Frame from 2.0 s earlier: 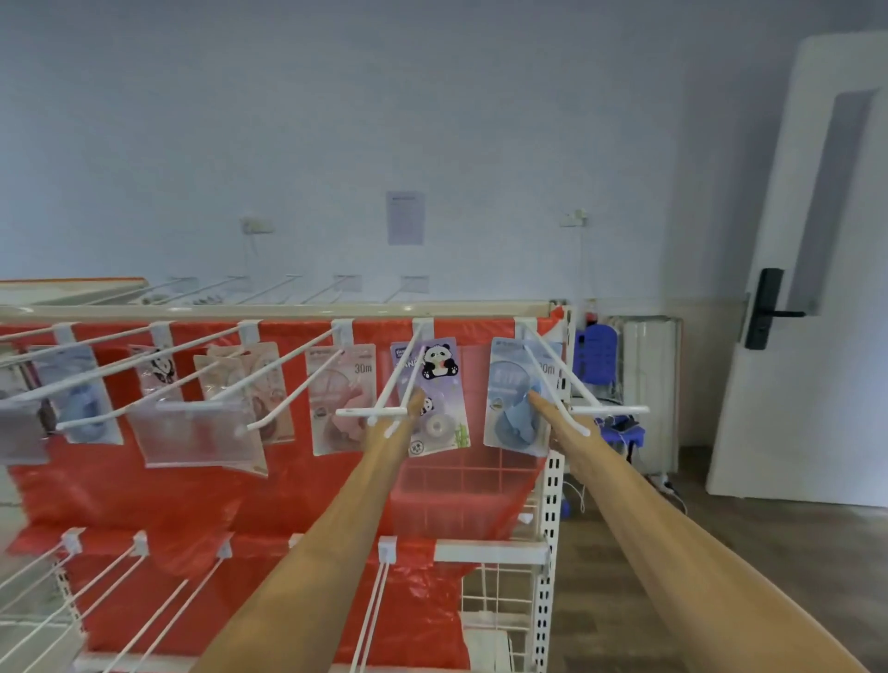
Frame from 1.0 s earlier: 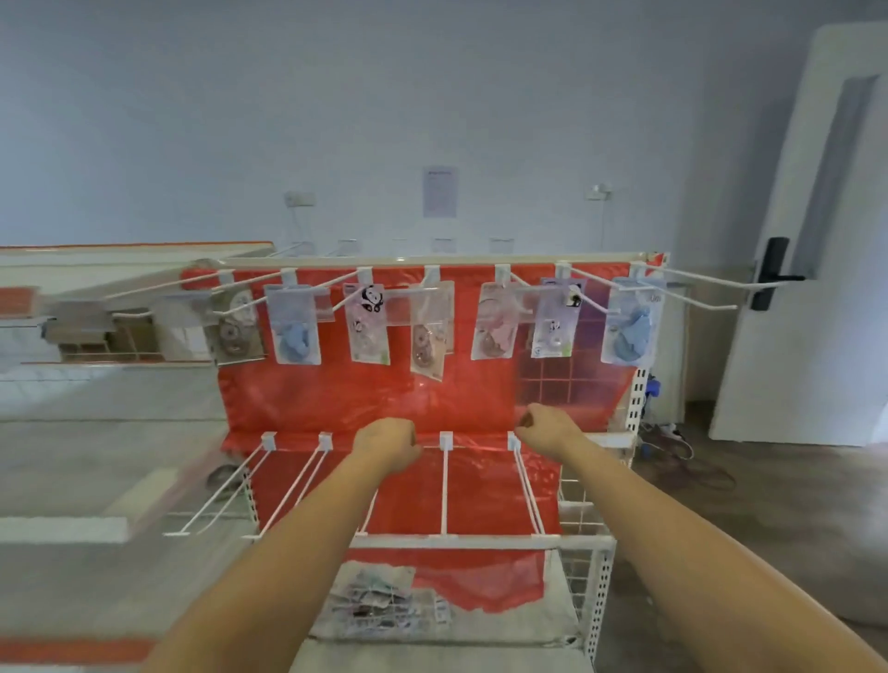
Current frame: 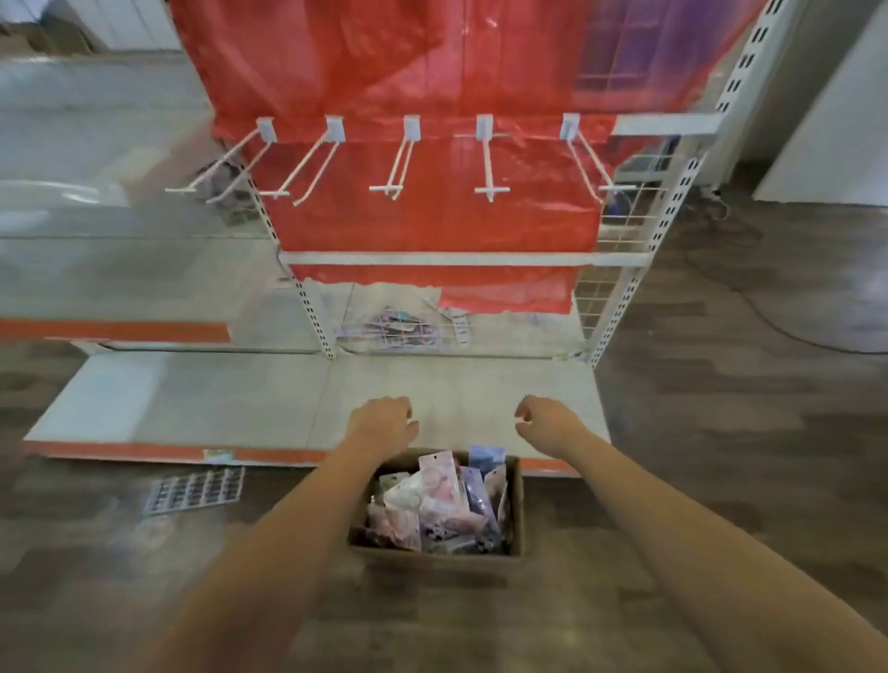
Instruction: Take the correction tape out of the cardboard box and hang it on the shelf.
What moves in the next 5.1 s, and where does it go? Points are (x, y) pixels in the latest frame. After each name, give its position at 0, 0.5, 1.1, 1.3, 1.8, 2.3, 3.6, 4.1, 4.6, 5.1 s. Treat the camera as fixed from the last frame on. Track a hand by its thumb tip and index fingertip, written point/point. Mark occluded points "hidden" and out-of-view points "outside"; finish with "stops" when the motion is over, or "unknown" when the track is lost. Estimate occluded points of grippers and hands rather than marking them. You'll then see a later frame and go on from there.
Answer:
white correction tape pack: (404, 493) (404, 493) (404, 493) (413, 498) (413, 479) (402, 462) (251, 147) (374, 104) (253, 159) (170, 285)
lavender correction tape pack: (477, 494) (477, 494) (477, 494) (470, 492) (465, 472) (467, 446) (420, 140) (582, 93) (442, 135) (344, 243)
left hand: (414, 417)/(405, 410) (396, 494)/(393, 490) (414, 500)/(405, 473) (418, 509)/(407, 483) (417, 479)/(414, 473) (409, 466)/(410, 458) (269, 160)/(300, 155) (374, 99)/(399, 102) (263, 151)/(283, 147) (168, 257)/(208, 270)
right hand: (521, 421)/(521, 411) (488, 486)/(490, 489) (480, 497)/(485, 481) (474, 503)/(478, 493) (464, 477)/(468, 469) (461, 457)/(466, 445) (408, 163)/(414, 118) (560, 111)/(571, 73) (423, 148)/(428, 116) (319, 247)/(323, 231)

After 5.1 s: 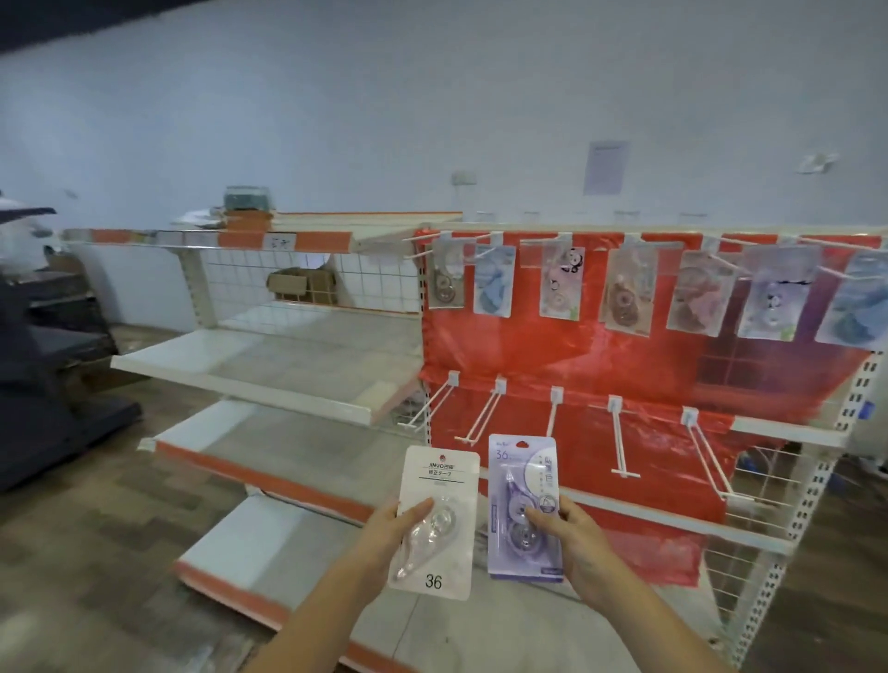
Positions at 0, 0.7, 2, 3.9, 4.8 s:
white correction tape pack: (434, 522) (381, 485) (418, 457) (451, 410) (451, 410)
lavender correction tape pack: (524, 506) (451, 522) (471, 490) (496, 419) (496, 419)
left hand: (438, 505)/(442, 507) (382, 481)/(390, 483) (418, 452)/(423, 454) (455, 453)/(456, 464) outside
right hand: (521, 519)/(517, 500) (429, 511)/(446, 512) (458, 477)/(467, 469) (499, 485)/(509, 493) outside

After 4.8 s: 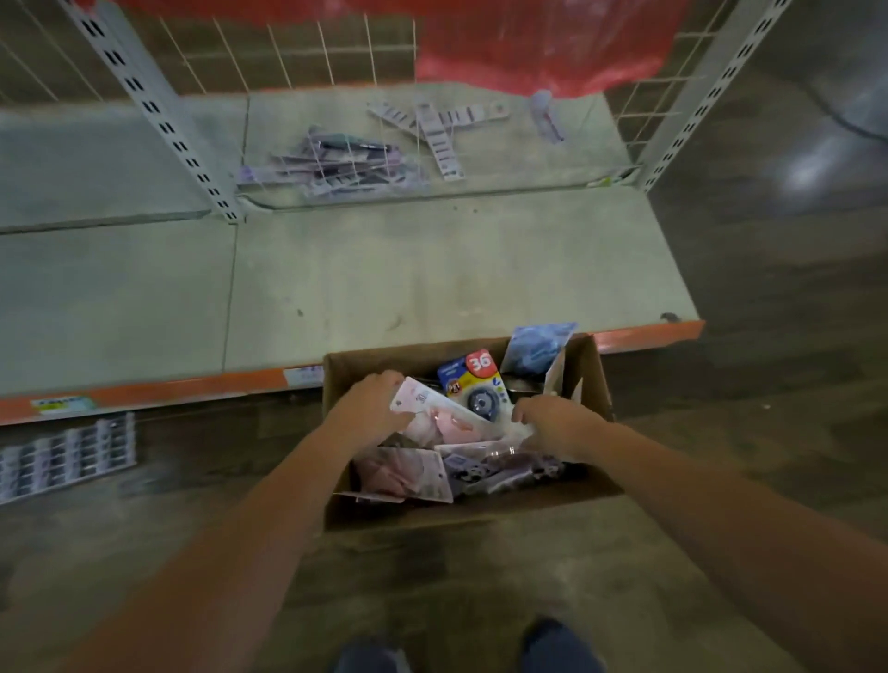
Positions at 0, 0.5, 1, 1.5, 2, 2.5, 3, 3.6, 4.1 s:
pink 30m correction tape pack: (441, 418) (437, 417) (435, 395) (446, 401) (417, 376) hidden hidden hidden hidden
peach correction tape pack: (486, 451) (480, 455) (506, 381) (502, 393) (508, 362) hidden hidden hidden hidden
left hand: (412, 412)/(403, 376) (410, 417)/(408, 404) (431, 363)/(433, 355) (455, 419)/(455, 403) (430, 386)/(426, 364) unknown
right hand: (516, 437)/(510, 413) (488, 460)/(478, 437) (507, 400)/(509, 375) (490, 415)/(491, 386) (501, 394)/(495, 375) unknown

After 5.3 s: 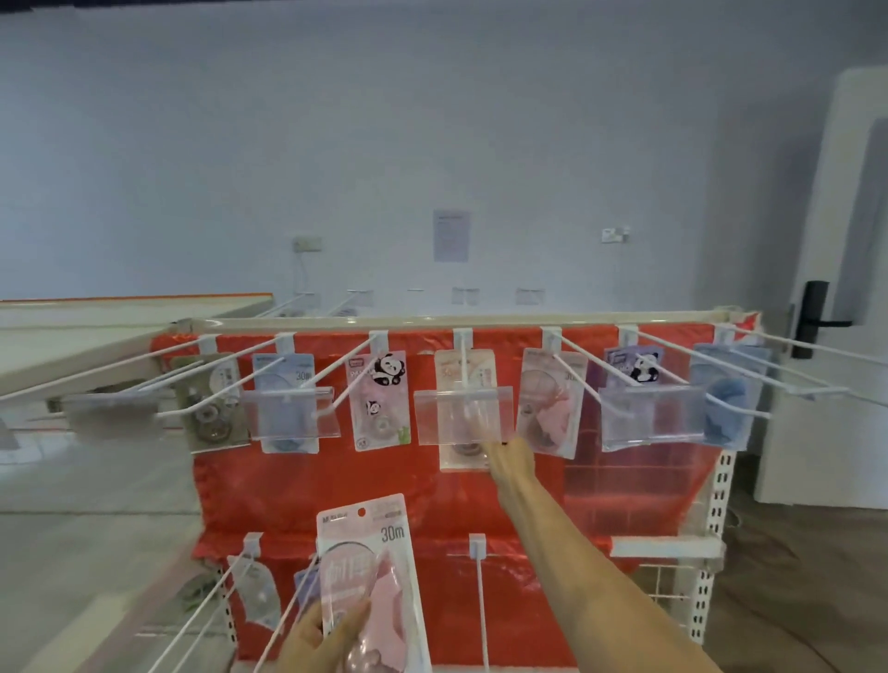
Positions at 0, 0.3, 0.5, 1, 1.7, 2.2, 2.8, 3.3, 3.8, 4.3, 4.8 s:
pink 30m correction tape pack: (359, 591) (381, 574) (394, 569) (561, 558) (635, 495) (603, 477) (554, 410) (556, 403) (556, 403) hidden hidden
peach correction tape pack: (459, 423) (464, 402) (465, 401) (465, 401) (465, 401) (465, 401) (465, 401) (465, 401) (465, 401) hidden hidden

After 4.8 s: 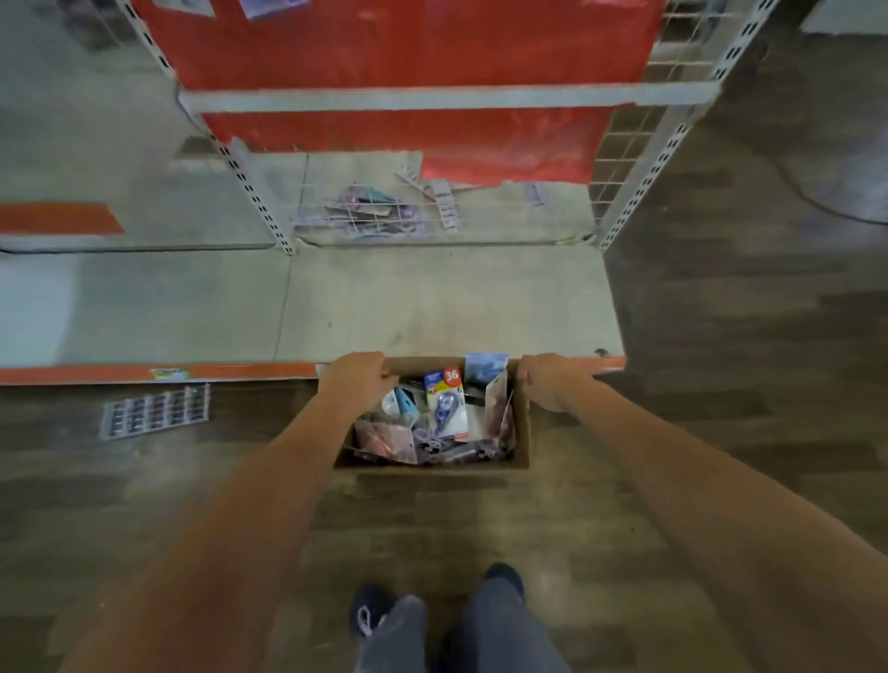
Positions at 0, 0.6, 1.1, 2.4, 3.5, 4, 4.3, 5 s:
olive-gray correction tape pack: hidden (385, 401) (392, 410) (416, 390) (334, 351) hidden hidden hidden
peach correction tape pack: (495, 404) (495, 404) (484, 412) (464, 399) (505, 359) hidden hidden hidden
left hand: (394, 371)/(380, 372) (375, 391)/(376, 381) (391, 405)/(387, 404) (418, 399)/(422, 386) (336, 345)/(345, 339) unknown
right hand: (518, 378)/(523, 372) (490, 389)/(482, 382) (481, 392)/(481, 386) (464, 383)/(458, 380) (528, 322)/(510, 312) unknown

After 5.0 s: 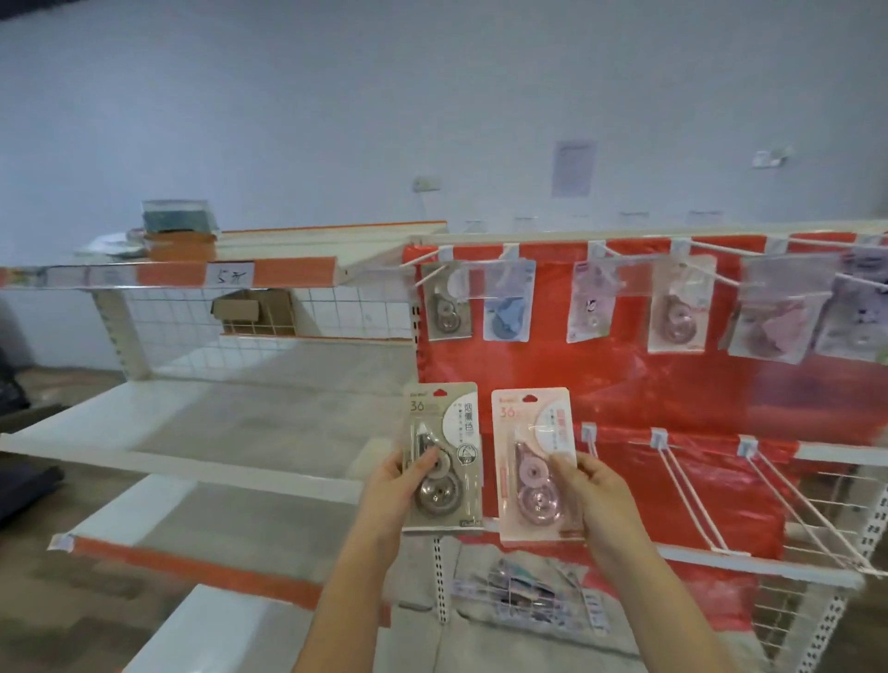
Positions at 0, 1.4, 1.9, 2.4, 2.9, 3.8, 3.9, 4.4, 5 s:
olive-gray correction tape pack: (443, 457) (436, 306) (445, 301) stops
peach correction tape pack: (536, 465) (521, 415) (564, 411) (671, 395) (751, 364) (699, 318) (695, 314) (678, 305) (699, 305)
left hand: (441, 455)/(442, 453) (429, 304)/(430, 320) (442, 322)/(437, 342) (531, 403)/(524, 404) (647, 430)/(635, 423) (626, 459)/(616, 459) (622, 466)/(611, 466) (617, 473)/(602, 469) (614, 436)/(592, 409)
right hand: (548, 457)/(541, 456) (535, 415)/(533, 416) (579, 410)/(576, 408) (684, 388)/(680, 390) (769, 355)/(769, 349) (718, 317)/(714, 340) (714, 312)/(710, 328) (705, 344)/(705, 345) (726, 417)/(713, 399)

